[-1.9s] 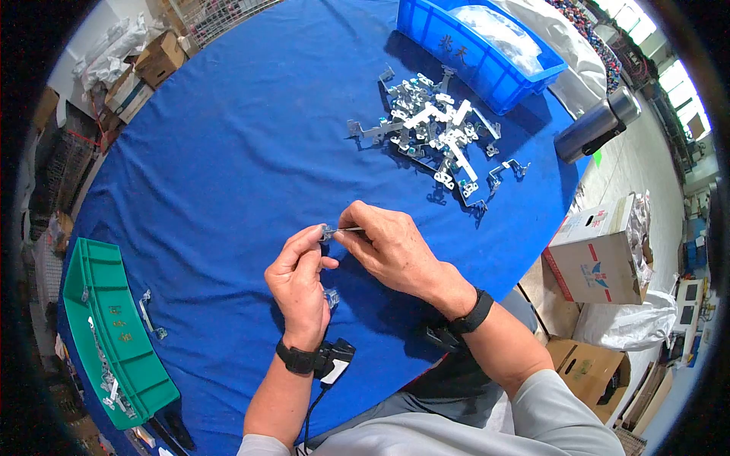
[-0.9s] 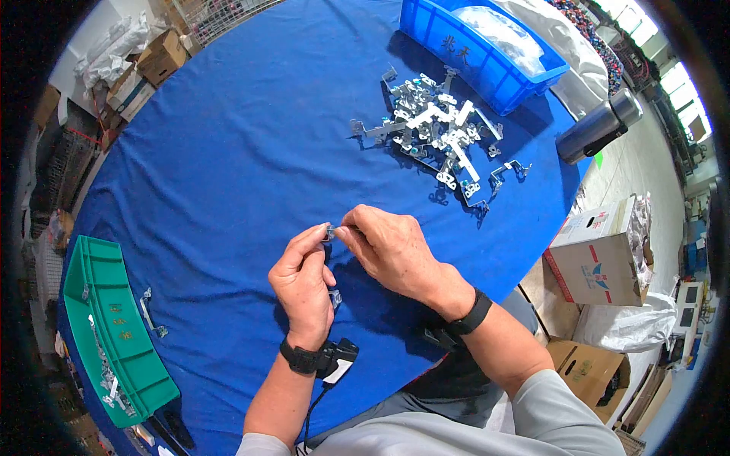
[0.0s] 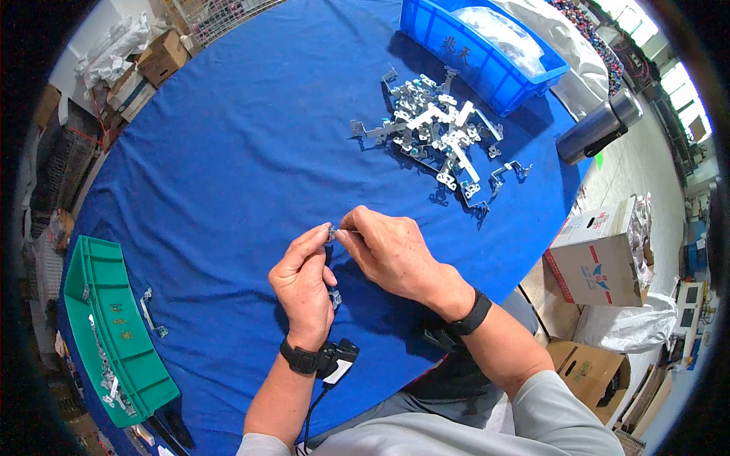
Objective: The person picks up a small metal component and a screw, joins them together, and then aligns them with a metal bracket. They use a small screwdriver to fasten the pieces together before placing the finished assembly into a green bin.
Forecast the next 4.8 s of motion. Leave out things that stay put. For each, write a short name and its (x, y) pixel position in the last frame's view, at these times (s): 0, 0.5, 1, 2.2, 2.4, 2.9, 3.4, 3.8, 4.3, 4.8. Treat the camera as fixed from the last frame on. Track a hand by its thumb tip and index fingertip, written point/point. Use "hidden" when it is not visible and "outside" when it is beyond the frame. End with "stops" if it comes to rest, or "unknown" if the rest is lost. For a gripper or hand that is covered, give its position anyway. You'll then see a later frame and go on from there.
silver metal hinge bracket: (328, 264) (329, 265) (329, 264) (328, 265) (328, 265) (326, 266) (327, 265) (324, 269) (319, 230) (319, 268)
thin metal rod tool: (349, 231) (350, 231) (351, 231) (353, 231) (353, 231) (353, 231) (355, 229) (344, 235) (366, 223) (354, 221)
left hand: (320, 246)/(326, 229) (321, 245)/(327, 229) (321, 248)/(326, 229) (321, 246)/(327, 229) (321, 245)/(326, 229) (319, 243)/(320, 229) (319, 244)/(323, 231) (316, 240)/(310, 214) (285, 237)/(287, 206) (308, 232)/(307, 215)
right hand: (342, 237)/(354, 229) (342, 236)/(360, 233) (339, 235)/(355, 230) (342, 234)/(361, 232) (344, 234)/(360, 231) (344, 234)/(361, 233) (347, 233)/(360, 226) (343, 241)/(344, 229) (354, 219)/(363, 217) (350, 226)/(360, 220)

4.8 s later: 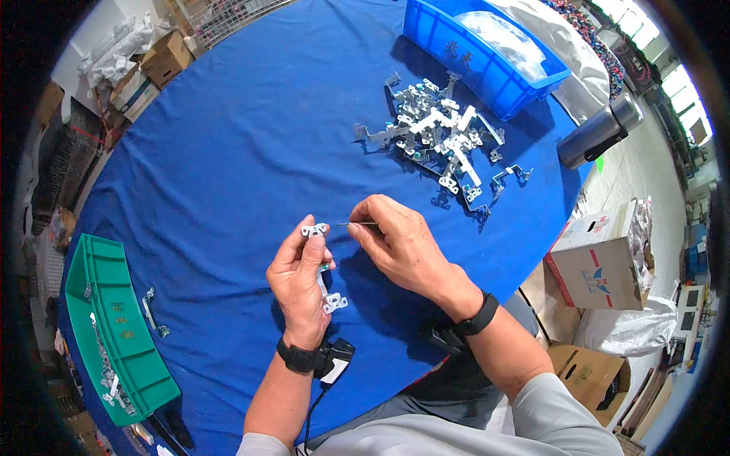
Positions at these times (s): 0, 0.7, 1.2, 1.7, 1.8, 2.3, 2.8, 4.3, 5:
left hand: (312, 234)/(311, 217) (318, 239)/(318, 221) (327, 242)/(325, 227) (329, 242)/(326, 226) (327, 241)/(325, 226) (333, 241)/(330, 225) (329, 243)/(327, 228) stops

